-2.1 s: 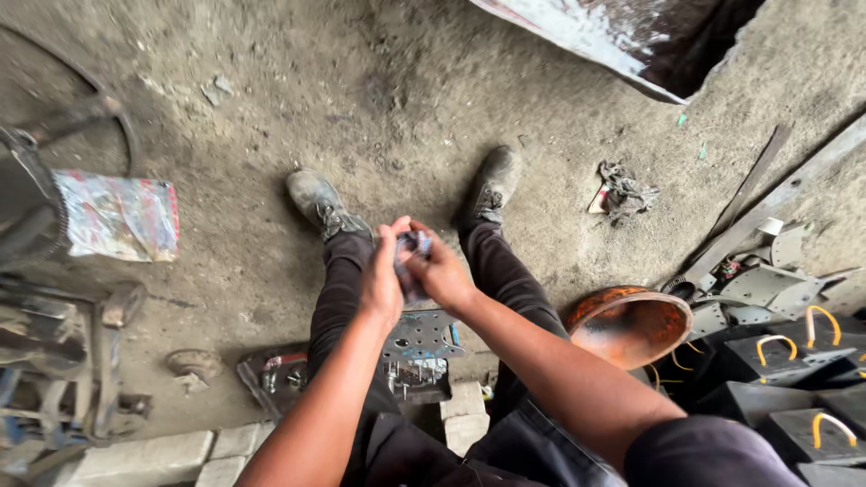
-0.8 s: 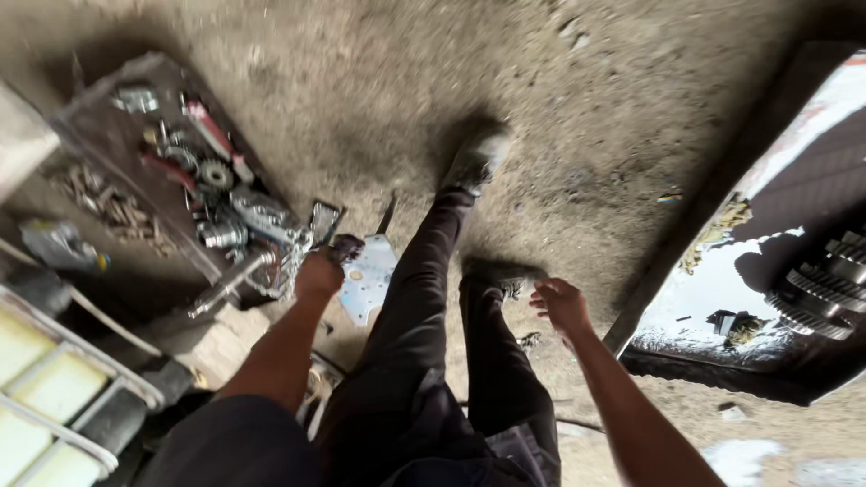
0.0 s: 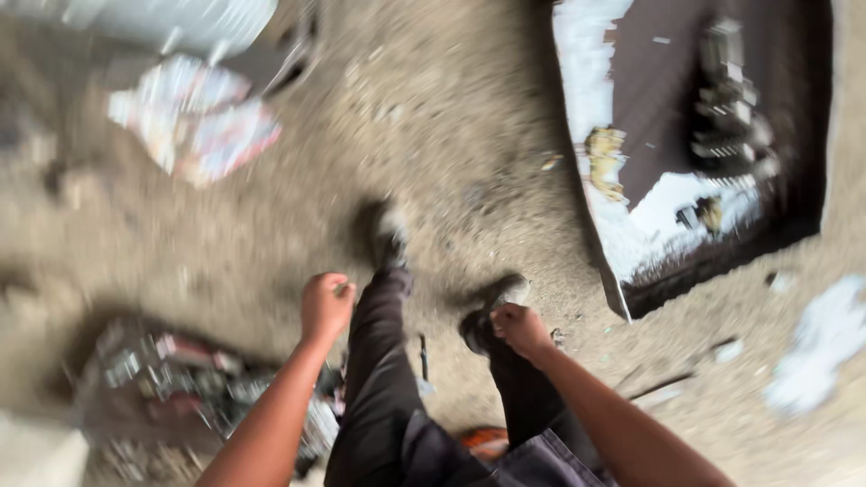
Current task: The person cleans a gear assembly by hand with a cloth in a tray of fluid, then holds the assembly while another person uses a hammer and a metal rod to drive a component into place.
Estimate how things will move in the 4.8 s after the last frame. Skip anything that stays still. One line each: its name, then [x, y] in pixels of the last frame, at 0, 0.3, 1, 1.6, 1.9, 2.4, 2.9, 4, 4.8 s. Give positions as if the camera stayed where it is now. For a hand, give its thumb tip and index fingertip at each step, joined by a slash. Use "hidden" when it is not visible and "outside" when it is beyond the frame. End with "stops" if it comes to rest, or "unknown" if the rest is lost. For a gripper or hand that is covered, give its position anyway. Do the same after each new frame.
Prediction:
steel gear shaft assembly: [728, 111] [728, 111] [728, 111] [728, 111] [728, 111] [703, 64] [711, 54] [704, 56] [713, 56]
yellow-green cleaning cloth: [605, 162] [605, 162] [605, 162] [605, 162] [605, 162] [605, 162] [684, 88] [847, 86] [833, 93]
left hand: [351, 285]/[343, 279] [337, 230]/[332, 223] [505, 186]/[509, 177] [550, 115]/[552, 105] [633, 60]/[648, 38] [577, 81]/[584, 49] [632, 63]/[628, 55] [726, 68]/[749, 70] [711, 74]/[732, 78]
right hand: [497, 316]/[494, 317] [465, 290]/[459, 295] [543, 263]/[538, 270] [601, 138]/[598, 147] [732, 123]/[720, 132] [728, 111]/[738, 131] [720, 108]/[744, 124] stops

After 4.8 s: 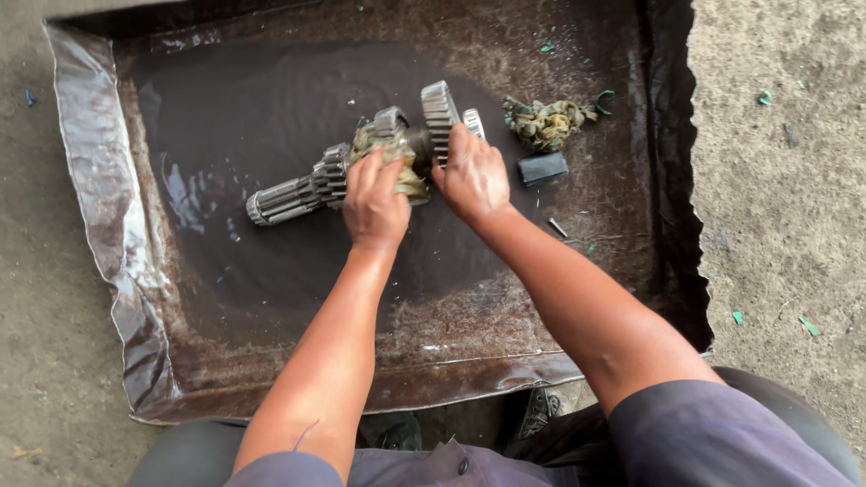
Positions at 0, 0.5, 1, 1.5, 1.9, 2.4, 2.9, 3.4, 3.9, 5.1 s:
steel gear shaft assembly: [372, 165] [383, 162] [383, 163] [385, 154] [383, 154] [381, 151] [377, 159] [375, 158] [365, 157] [384, 146]
yellow-green cleaning cloth: [390, 160] [400, 249] [472, 194] [497, 188] [461, 98] [482, 101] [494, 168] [467, 209] [470, 104] [412, 86]
left hand: [386, 185]/[394, 162] [391, 254]/[393, 237] [457, 236]/[442, 213] [411, 140]/[380, 93] [410, 144]/[380, 90] [417, 143]/[386, 91] [416, 143]/[385, 93] [417, 143]/[386, 94] [405, 146]/[380, 100] [381, 149]/[356, 114]
right hand: [434, 166]/[456, 135] [441, 168]/[468, 138] [472, 215]/[475, 203] [510, 173]/[510, 174] [476, 122]/[464, 107] [477, 134]/[469, 127] [508, 184]/[503, 168] [477, 230]/[472, 200] [474, 141]/[486, 90] [426, 106]/[425, 91]

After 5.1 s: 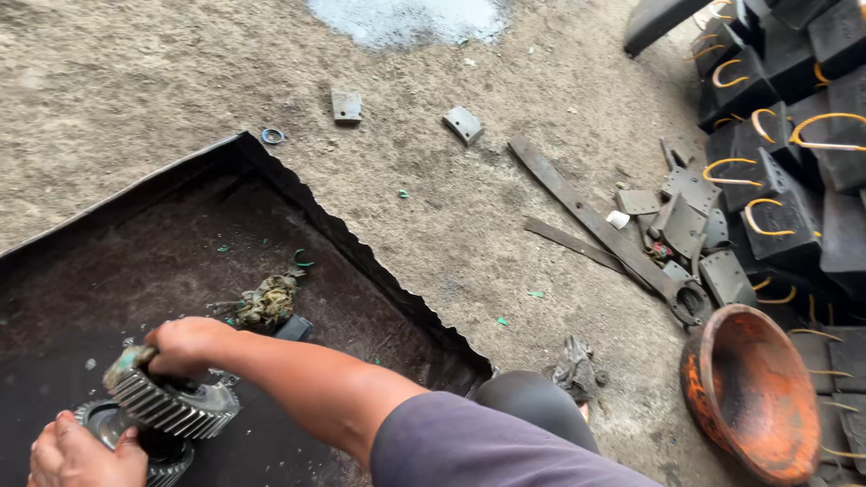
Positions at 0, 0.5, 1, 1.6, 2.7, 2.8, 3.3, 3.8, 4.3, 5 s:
steel gear shaft assembly: [135, 433] [115, 460] [119, 445] [126, 450] [128, 442] [132, 440] [133, 436] [143, 442] [166, 444] [191, 470]
yellow-green cleaning cloth: [131, 363] [243, 335] [244, 350] [266, 431] [270, 316] [278, 319] [299, 380] [278, 385] stops
left hand: [130, 441]/[69, 433] [157, 413]/[97, 390] [163, 397]/[99, 377] [165, 401]/[106, 381] [177, 400]/[117, 380] [181, 400]/[123, 380] [197, 406]/[130, 391] [230, 358]/[179, 378] [256, 398]/[231, 409] [258, 434]/[228, 434]
right hand: [157, 371]/[152, 357] [240, 340]/[231, 341] [252, 331]/[252, 342] [269, 436]/[265, 415] [251, 307]/[261, 314] [269, 321]/[285, 321] [283, 368]/[288, 358] [276, 311]/[282, 293] [263, 309]/[267, 283] [291, 331]/[297, 315]

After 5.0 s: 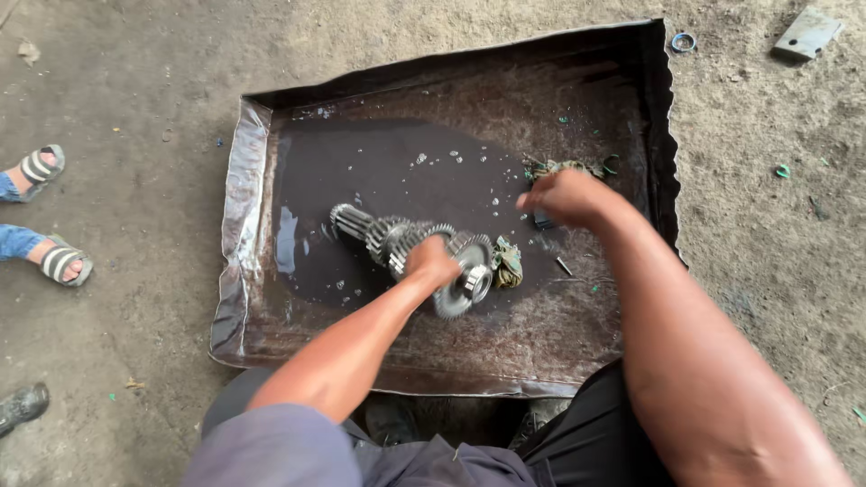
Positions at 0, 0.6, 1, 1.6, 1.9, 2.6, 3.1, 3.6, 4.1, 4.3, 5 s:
steel gear shaft assembly: [417, 254] [384, 245] [312, 236] [324, 236] [307, 248] [324, 261] [333, 259] [350, 264] [331, 265] [319, 268] [321, 260]
left hand: [457, 268]/[445, 255] [346, 253]/[339, 242] [263, 253]/[273, 248] [277, 238]/[297, 243] [269, 254]/[283, 273] [280, 274]/[291, 292] [295, 267]/[312, 288] [307, 256]/[314, 278] [293, 267]/[306, 285] [279, 272]/[298, 284] [279, 268]/[295, 271]
right hand: [517, 212]/[532, 208] [420, 199]/[413, 220] [318, 167]/[329, 170] [332, 179]/[347, 193] [310, 192]/[336, 213] [309, 209]/[339, 215] [331, 206]/[372, 190] [349, 207]/[381, 203] [333, 210]/[367, 215] [326, 216]/[360, 223] [328, 217]/[363, 205]

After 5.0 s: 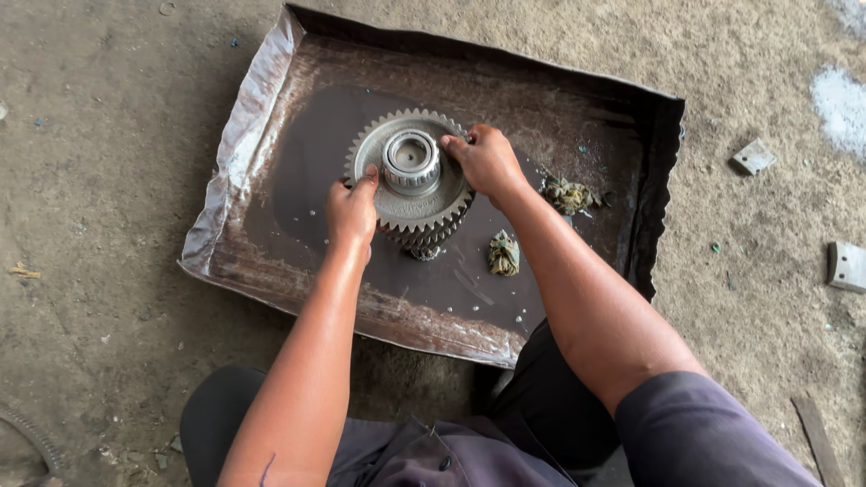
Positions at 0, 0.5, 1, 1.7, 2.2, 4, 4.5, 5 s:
steel gear shaft assembly: [411, 177] [412, 175] [413, 176] [415, 173] [418, 165] [432, 168] [436, 170] [440, 176]
left hand: [374, 168]/[375, 180] [376, 161]/[372, 172] [376, 163]/[377, 167] [378, 160]/[375, 168] [384, 154]/[379, 166] [398, 159]/[388, 171] [401, 158]/[397, 176] [405, 160]/[397, 179]
right hand: [444, 138]/[466, 145] [446, 134]/[460, 145] [446, 134]/[463, 148] [486, 121]/[485, 145] [433, 252]/[445, 246] [510, 175]/[514, 150] [512, 184]/[503, 168] [505, 117]/[497, 134]

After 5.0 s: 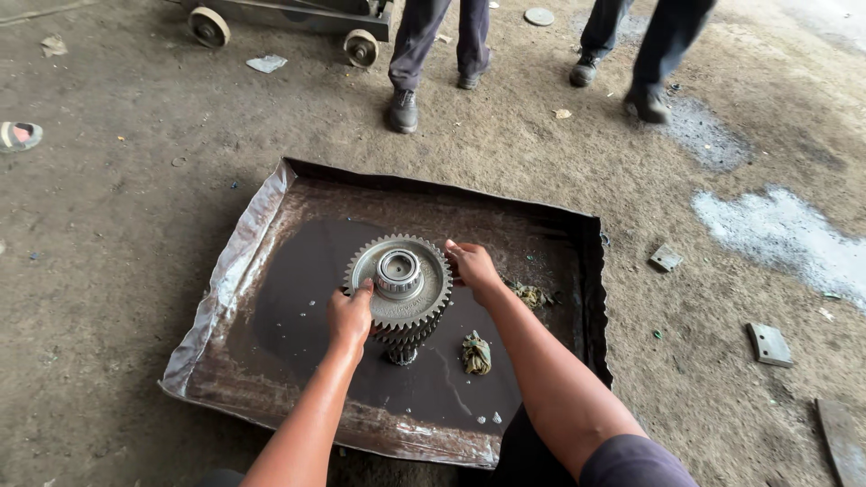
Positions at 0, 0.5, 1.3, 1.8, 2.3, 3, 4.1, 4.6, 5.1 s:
steel gear shaft assembly: [399, 291] [397, 289] [399, 282] [405, 284] [405, 277] [414, 276] stops
yellow-handled sledge hammer: hidden hidden [336, 62] [364, 103] [392, 143] [475, 221] [516, 160] [526, 160] [468, 182]
left hand: [370, 279]/[362, 296] [357, 270]/[363, 293] [342, 269]/[351, 270] [353, 268]/[362, 265] [353, 266]/[371, 273] [363, 262]/[380, 280] [365, 259]/[382, 278] stops

